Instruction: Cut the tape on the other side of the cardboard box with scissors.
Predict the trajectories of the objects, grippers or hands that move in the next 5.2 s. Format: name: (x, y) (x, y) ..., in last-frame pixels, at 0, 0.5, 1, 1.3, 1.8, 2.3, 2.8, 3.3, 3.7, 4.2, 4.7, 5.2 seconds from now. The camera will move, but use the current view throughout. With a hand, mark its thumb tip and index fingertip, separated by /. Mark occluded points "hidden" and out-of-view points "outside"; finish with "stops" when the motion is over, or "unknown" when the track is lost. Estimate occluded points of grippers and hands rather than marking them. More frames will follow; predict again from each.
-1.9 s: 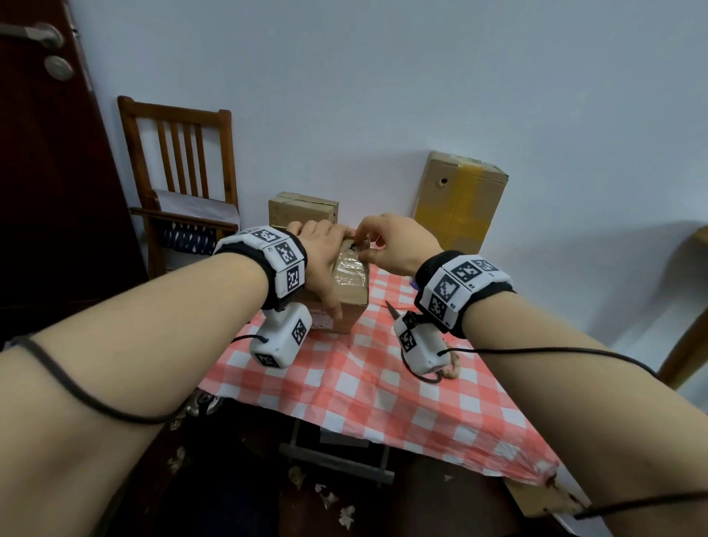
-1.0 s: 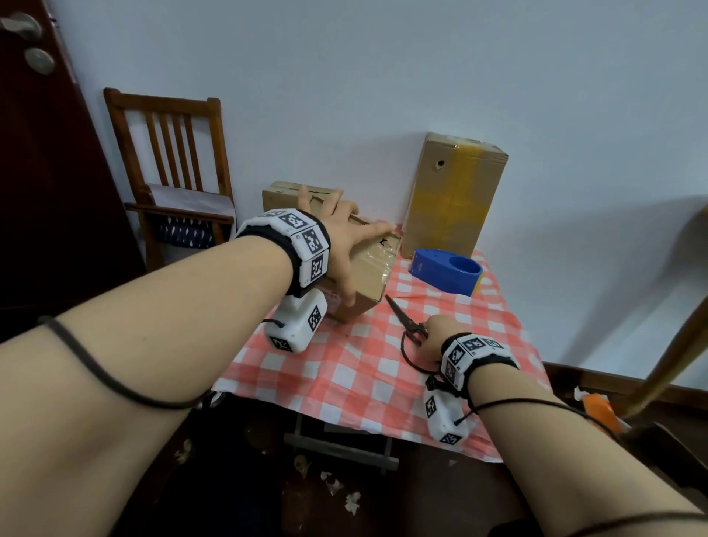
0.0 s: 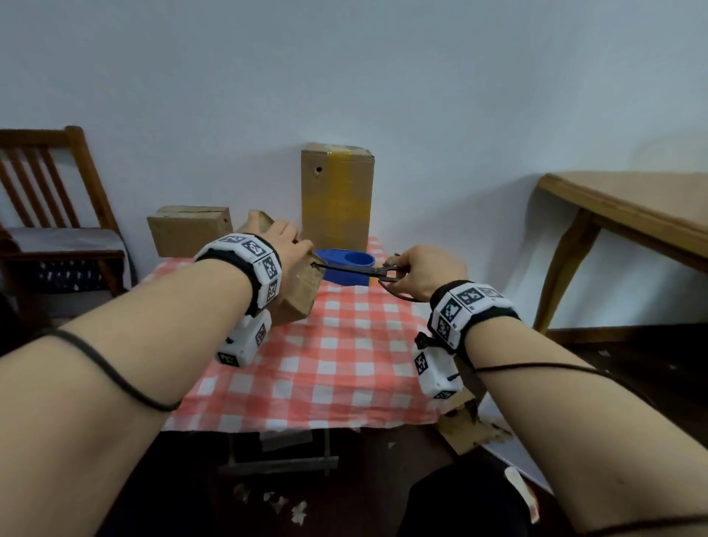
cardboard box with white shipping label: (285, 279) (290, 281) (279, 282) (274, 279) (266, 279) (265, 278) (262, 278) (265, 280) (256, 280) (255, 279) (269, 284) (257, 288)
scissors with a wrapped handle: (371, 271) (368, 263) (369, 278) (359, 283) (364, 277) (356, 264) (345, 247) (327, 237) (341, 262) (336, 249) (311, 235) (313, 256)
left hand: (265, 303)/(304, 244) (272, 303)/(308, 250) (256, 308)/(301, 247) (251, 306)/(294, 240) (285, 307)/(291, 253) (280, 310)/(291, 262) (278, 307)/(288, 262) (282, 307)/(292, 262) (269, 306)/(281, 262) (261, 312)/(282, 235) (256, 330)/(300, 251) (255, 278)/(294, 258)
right hand: (388, 281)/(385, 272) (400, 253)/(383, 248) (389, 296)/(379, 271) (374, 309)/(374, 293) (377, 297)/(379, 282) (379, 276)/(376, 269) (379, 254)/(382, 248) (366, 219)/(364, 225) (365, 285)/(368, 270) (373, 257)/(371, 251) (349, 200)/(353, 211) (349, 222)/(354, 232)

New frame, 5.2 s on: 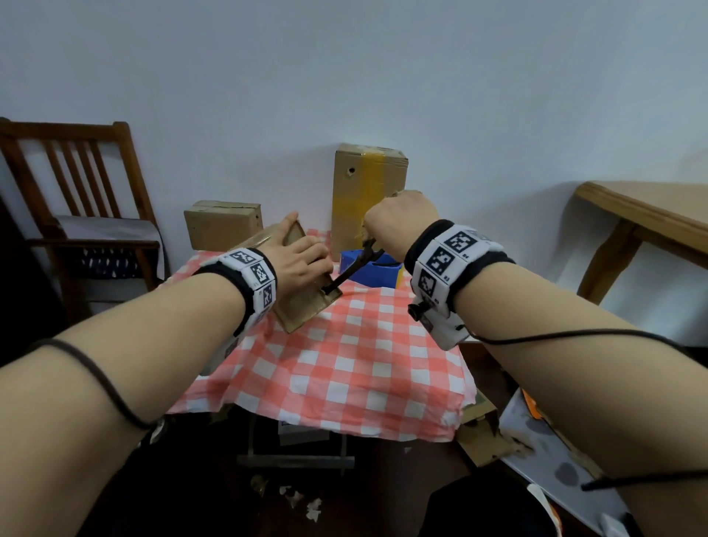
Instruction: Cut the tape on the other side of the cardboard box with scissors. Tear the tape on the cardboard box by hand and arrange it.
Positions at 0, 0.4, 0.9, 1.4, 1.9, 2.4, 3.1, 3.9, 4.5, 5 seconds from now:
cardboard box with white shipping label: (292, 286) (284, 287) (278, 278) (287, 279) (290, 285) (290, 285) (283, 284) (279, 285) stops
scissors with a wrapped handle: (364, 259) (367, 269) (373, 273) (360, 318) (329, 334) stops
left hand: (291, 276)/(329, 258) (282, 281)/(325, 258) (263, 281)/(307, 241) (274, 315)/(304, 238) (281, 323)/(303, 242) (280, 322)/(302, 242) (273, 317)/(294, 240) (246, 295)/(280, 230) stops
right hand: (386, 225)/(392, 235) (399, 266)/(387, 256) (393, 291)/(384, 271) (376, 330)/(377, 322) (340, 276)/(335, 278) (319, 274)/(319, 274) (309, 284)/(311, 276) (285, 235)/(297, 239) (284, 242)/(294, 244) (286, 244)/(298, 229)

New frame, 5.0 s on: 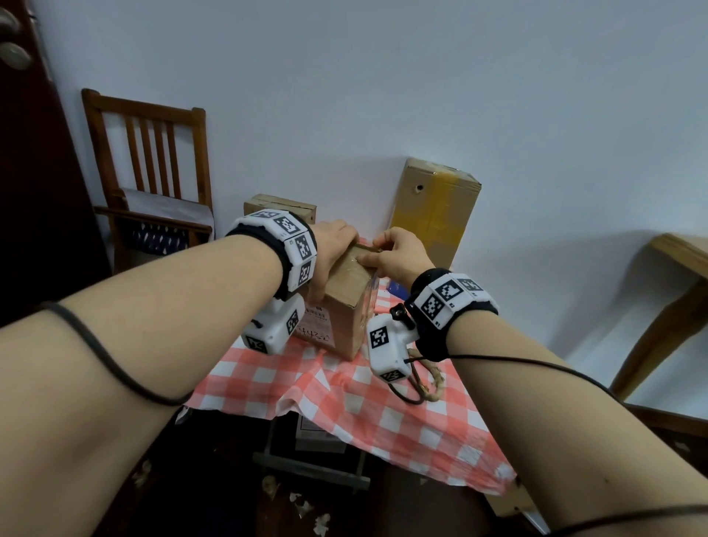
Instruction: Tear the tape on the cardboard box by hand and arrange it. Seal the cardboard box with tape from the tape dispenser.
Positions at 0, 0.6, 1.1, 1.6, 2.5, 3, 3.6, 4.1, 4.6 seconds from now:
cardboard box with white shipping label: (336, 300) (334, 301) (323, 285) (317, 294) (300, 258) stops
blue tape dispenser: (397, 290) (397, 290) (397, 290) (397, 290) (425, 287) (426, 271) (477, 303) (480, 311) (485, 305)
left hand: (317, 306)/(349, 242) (312, 309)/(348, 243) (301, 291)/(337, 227) (336, 249)/(353, 226) (407, 301)/(414, 303) (406, 298)/(411, 299) (423, 263)/(418, 300) (434, 291)/(436, 296) (424, 271)/(426, 280)
right hand: (358, 259)/(374, 246) (355, 248)/(365, 249) (371, 236)/(369, 243) (380, 260)/(367, 258) (441, 288)/(438, 286) (440, 281)/(436, 278) (486, 274)/(484, 305) (482, 278)/(485, 307) (483, 270)/(493, 305)

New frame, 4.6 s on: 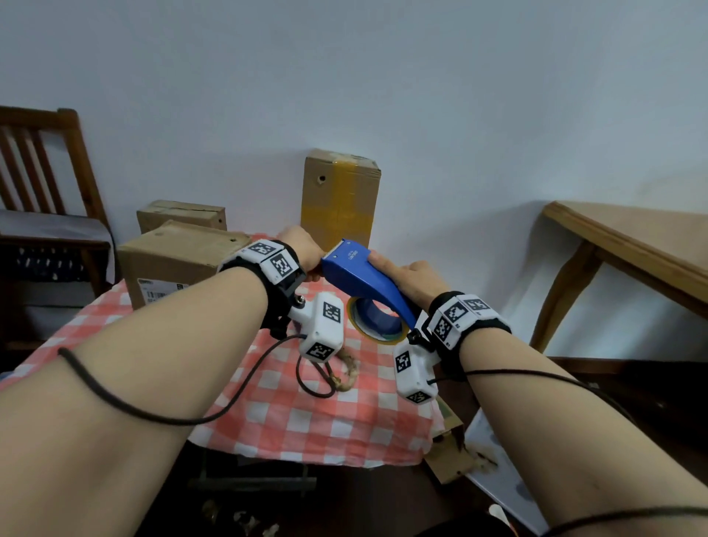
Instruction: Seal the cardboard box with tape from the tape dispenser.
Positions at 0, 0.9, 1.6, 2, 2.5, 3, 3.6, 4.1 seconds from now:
cardboard box with white shipping label: (180, 261) (180, 261) (180, 261) (180, 261) (209, 293) stops
blue tape dispenser: (368, 288) (367, 294) (309, 302) stops
strip of clear tape: hidden (336, 217) (303, 241) (293, 252) (283, 252) (269, 254) hidden hidden
left hand: (317, 262)/(320, 271) (334, 201)/(330, 212) (289, 224)/(298, 234) (259, 213)/(271, 225) (214, 234)/(223, 216) (213, 229)/(223, 227) (212, 230)/(220, 219) (214, 233)/(224, 234)
right hand: (369, 254)/(386, 287) (372, 271)/(392, 298) (338, 213)/(316, 231) (283, 235)/(288, 242) (268, 226)/(267, 233) (253, 236)/(254, 240) (230, 244)/(246, 242) (227, 245)/(248, 245)

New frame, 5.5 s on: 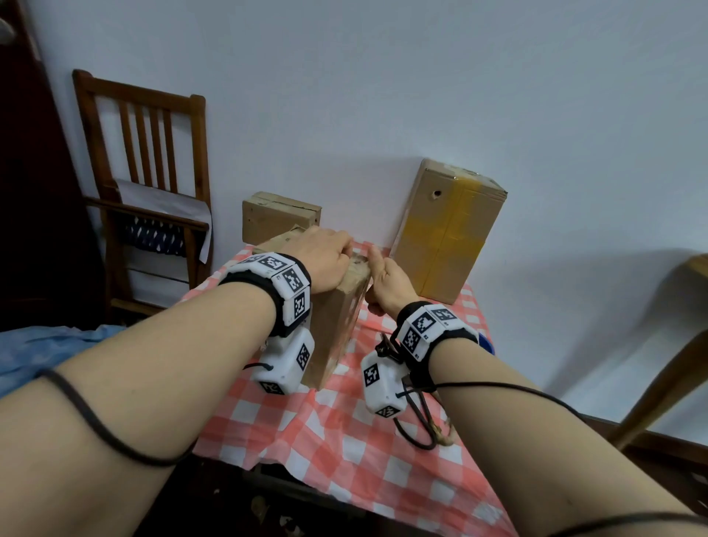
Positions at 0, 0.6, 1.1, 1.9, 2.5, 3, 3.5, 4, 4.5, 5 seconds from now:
left hand: (343, 245)/(348, 249) (343, 248)/(347, 253) (342, 250)/(348, 251) (344, 248)/(344, 221) (344, 254)/(344, 227) stops
right hand: (368, 241)/(369, 276) (373, 243)/(377, 281) (379, 262)/(373, 276) (345, 258)/(351, 266) (335, 260)/(352, 267) (357, 270)/(360, 266) (371, 267)/(360, 270) (342, 254)/(356, 268) (359, 271)/(363, 272) (367, 252)/(361, 268)

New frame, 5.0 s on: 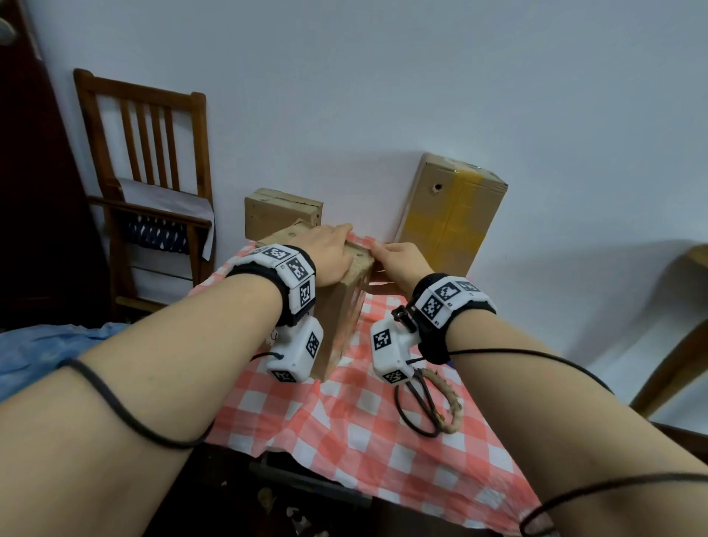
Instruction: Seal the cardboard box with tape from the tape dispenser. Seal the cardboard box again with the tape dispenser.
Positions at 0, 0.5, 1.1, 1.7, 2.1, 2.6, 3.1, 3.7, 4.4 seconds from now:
cardboard box with white shipping label: (327, 302) (315, 304) (296, 317) (306, 331) (311, 313) (343, 320) (318, 282) stops
blue tape dispenser: (445, 355) (445, 355) (445, 355) (445, 355) (445, 355) (458, 345) (455, 340) (518, 349) (548, 360)
left hand: (345, 249)/(346, 221) (335, 253)/(341, 222) (321, 262)/(332, 237) (331, 304)/(360, 260) (379, 302)/(329, 256) (356, 283)/(370, 263) (410, 303)/(421, 300) (441, 260)/(444, 327) (441, 280)/(431, 288)
right hand: (369, 245)/(363, 261) (359, 259)/(356, 258) (344, 284)/(342, 271) (374, 300)/(354, 281) (437, 336)/(428, 335) (475, 343)/(468, 342) (456, 347)/(460, 346) (514, 291)/(507, 326) (521, 280)/(534, 338)

